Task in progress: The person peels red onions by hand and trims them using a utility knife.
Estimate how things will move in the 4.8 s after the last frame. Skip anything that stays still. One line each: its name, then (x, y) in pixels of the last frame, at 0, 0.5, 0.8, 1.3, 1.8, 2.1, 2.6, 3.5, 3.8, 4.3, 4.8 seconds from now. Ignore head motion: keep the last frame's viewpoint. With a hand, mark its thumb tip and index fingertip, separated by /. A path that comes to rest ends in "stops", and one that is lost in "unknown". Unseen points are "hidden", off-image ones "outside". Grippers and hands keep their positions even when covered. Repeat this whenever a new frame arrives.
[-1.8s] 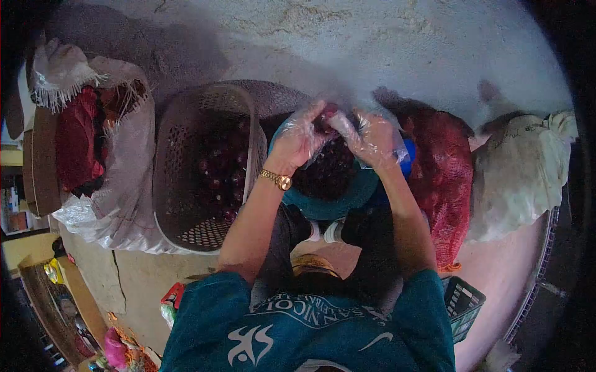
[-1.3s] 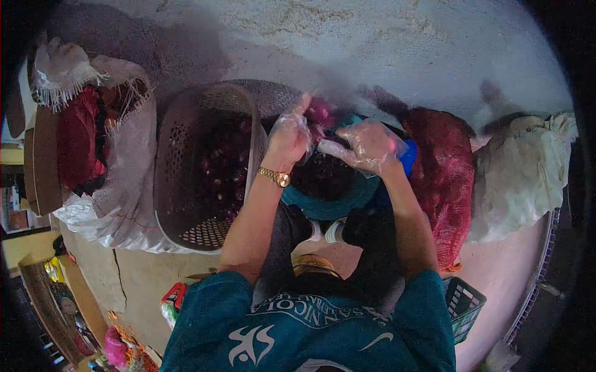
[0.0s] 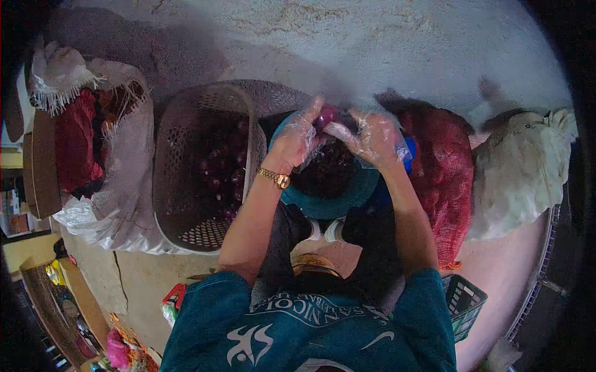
red onion: (324, 117) (320, 117) (322, 119) (303, 108) (307, 107) (312, 119) (316, 120) (321, 125) (321, 126) (321, 123) (316, 118)
utility knife with pink handle: (356, 126) (348, 140) (348, 141) (347, 143) (355, 136) (354, 133) (356, 128) (354, 135) (354, 132) (353, 135) (351, 130)
left hand: (314, 97)/(328, 106) (310, 97)/(322, 105) (311, 100)/(324, 106) (290, 91)/(304, 92) (289, 88)/(314, 94) (297, 94)/(319, 105) (305, 96)/(323, 106) (318, 104)/(332, 116) (317, 103)/(331, 116) (317, 107)/(330, 114) (314, 103)/(306, 99)
right hand: (333, 130)/(352, 119) (326, 148)/(337, 137) (330, 150)/(338, 137) (328, 152)/(349, 144) (329, 154)/(353, 135) (329, 146)/(349, 121) (331, 140)/(353, 119) (328, 144)/(342, 127) (329, 142)/(344, 119) (329, 140)/(347, 131) (328, 129)/(351, 128)

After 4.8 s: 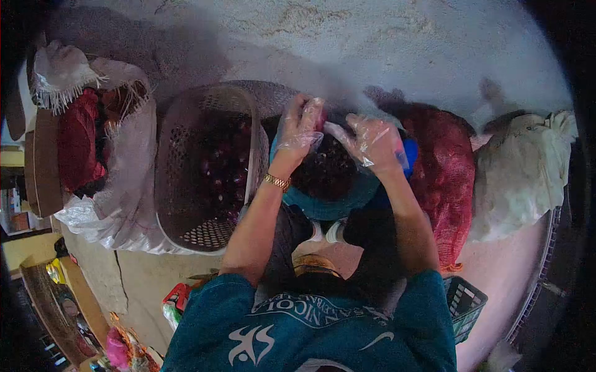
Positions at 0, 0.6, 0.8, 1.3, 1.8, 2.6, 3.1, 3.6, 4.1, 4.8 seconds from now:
red onion: (319, 119) (321, 114) (324, 116) (325, 116) (310, 114) (305, 111) (323, 116) (322, 113) (313, 108) (327, 114)
utility knife with pink handle: (354, 131) (355, 123) (355, 123) (355, 131) (348, 146) (352, 138) (352, 125) (350, 139) (349, 141) (354, 125)
left hand: (317, 104)/(309, 101) (307, 95)/(329, 102) (310, 96)/(333, 104) (314, 99)/(332, 107) (294, 89)/(317, 99) (288, 96)/(305, 95) (311, 103)/(322, 103) (310, 96)/(325, 99) (294, 91)/(316, 94) (315, 101)/(332, 102)
right hand: (331, 130)/(354, 130) (331, 133)/(350, 111) (331, 133)/(350, 112) (332, 133)/(349, 129) (333, 156)/(339, 141) (326, 152)/(351, 135) (327, 136)/(348, 118) (329, 145)/(345, 135) (329, 155)/(352, 142) (329, 132)/(349, 117)

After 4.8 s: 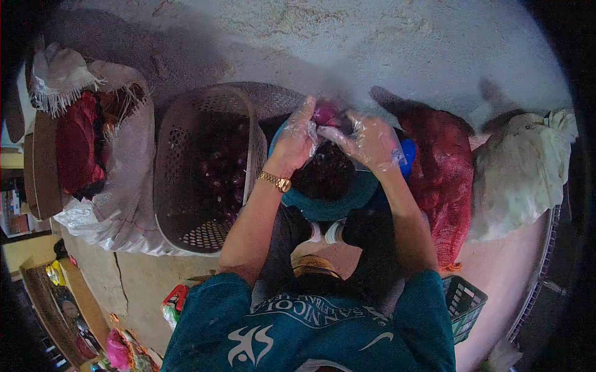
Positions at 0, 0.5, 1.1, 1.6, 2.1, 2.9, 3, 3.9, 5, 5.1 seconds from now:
red onion: (324, 115) (306, 107) (312, 112) (326, 121) (327, 119) (324, 118) (318, 115) (311, 113) (319, 106) (317, 104)
utility knife with pink handle: (351, 126) (342, 148) (354, 128) (353, 128) (352, 126) (349, 137) (350, 132) (357, 120) stops
left hand: (312, 103)/(328, 103) (286, 92)/(305, 95) (296, 94)/(316, 97) (318, 102)/(336, 107) (322, 108)/(332, 105) (317, 103)/(327, 101) (310, 100)/(321, 100) (294, 93)/(312, 98) (309, 106)/(317, 89) (315, 108)/(315, 86)
right hand: (325, 134)/(346, 118) (322, 161)/(346, 152) (330, 141)/(354, 118) (331, 141)/(347, 116) (329, 138)/(345, 119) (327, 146)/(343, 133) (330, 140)/(346, 131) (344, 117)/(352, 106) (336, 124)/(346, 105) (336, 121)/(343, 104)

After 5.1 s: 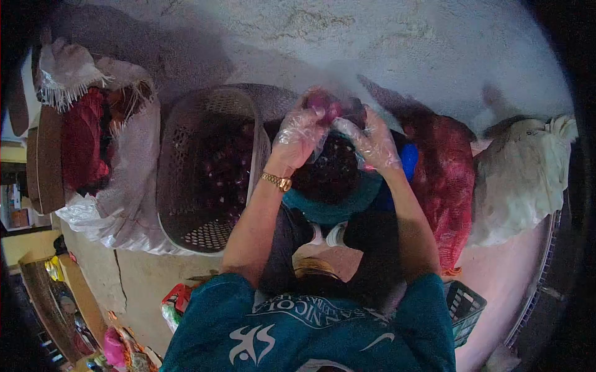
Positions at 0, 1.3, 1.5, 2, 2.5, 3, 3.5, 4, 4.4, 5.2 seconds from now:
red onion: (323, 107) (327, 106) (329, 109) (328, 125) (330, 129) (330, 129) (328, 122) (333, 123) stops
utility knife with pink handle: (360, 122) (373, 118) (373, 122) (366, 132) (364, 135) (363, 137) (360, 140) (364, 129) (360, 131) (365, 129)
left hand: (321, 111)/(322, 89) (328, 111)/(322, 87) (333, 116)/(326, 92) (321, 104)/(333, 111) (328, 110)/(337, 116) (326, 110)/(337, 117) (320, 102)/(332, 109) (328, 107)/(341, 112) (328, 109)/(337, 110) (324, 106)/(334, 108)
right hand: (342, 124)/(349, 107) (357, 112)/(355, 110) (368, 112)/(366, 106) (343, 144)/(360, 122) (340, 148)/(360, 129) (339, 146)/(356, 130) (335, 144)/(351, 137) (340, 141)/(358, 121) (337, 137)/(350, 123) (342, 133)/(358, 121)

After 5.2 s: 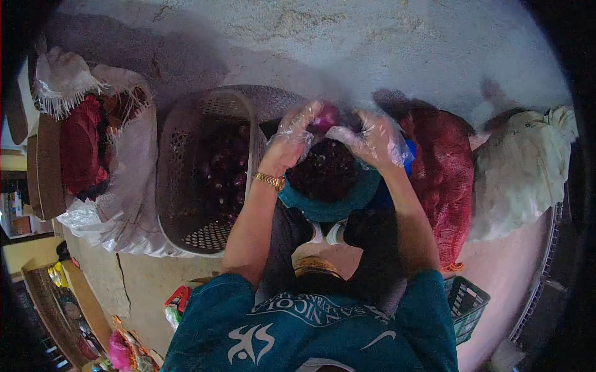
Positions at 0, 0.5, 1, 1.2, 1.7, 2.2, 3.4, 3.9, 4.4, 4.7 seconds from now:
red onion: (324, 117) (323, 119) (324, 117) (324, 117) (317, 113) (316, 115) (303, 104) (322, 124) (322, 127) (323, 130)
utility knife with pink handle: (359, 126) (355, 125) (354, 127) (350, 132) (345, 144) (351, 125) (349, 139) (356, 128) (352, 132) (353, 135)
left hand: (316, 104)/(327, 106) (320, 109)/(328, 107) (317, 104)/(328, 106) (316, 105)/(322, 107) (306, 99)/(314, 103) (310, 98)/(322, 103) (288, 95)/(295, 94) (313, 102)/(328, 115) (316, 103)/(329, 116) (319, 107)/(330, 119)
right hand: (334, 131)/(351, 118) (335, 132)/(351, 114) (334, 129)/(344, 127) (326, 133)/(338, 132) (330, 152)/(338, 139) (324, 141)/(346, 118) (330, 148)/(358, 143) (332, 144)/(351, 121) (331, 145)/(349, 123) (335, 147)/(347, 126)

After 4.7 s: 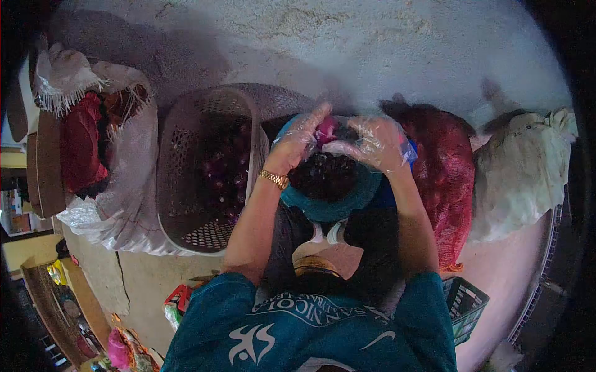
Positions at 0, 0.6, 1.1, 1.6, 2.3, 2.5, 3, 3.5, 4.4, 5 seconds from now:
red onion: (326, 129) (326, 129) (323, 124) (322, 123) (320, 117) (320, 115) (326, 117) (321, 122) (303, 106) (328, 124)
left hand: (322, 106)/(333, 119) (325, 109)/(335, 120) (316, 103)/(329, 113) (314, 100)/(327, 108) (309, 98)/(325, 106) (309, 95)/(321, 103) (318, 100)/(331, 106) (321, 111)/(329, 110) (286, 93)/(301, 97) (321, 103)/(332, 115)
right hand: (338, 147)/(350, 126) (334, 147)/(348, 128) (331, 141)/(350, 136) (330, 141)/(349, 121) (332, 135)/(343, 121) (327, 133)/(343, 123) (329, 137)/(349, 117) (333, 130)/(343, 123) (330, 149)/(351, 140) (330, 147)/(352, 120)

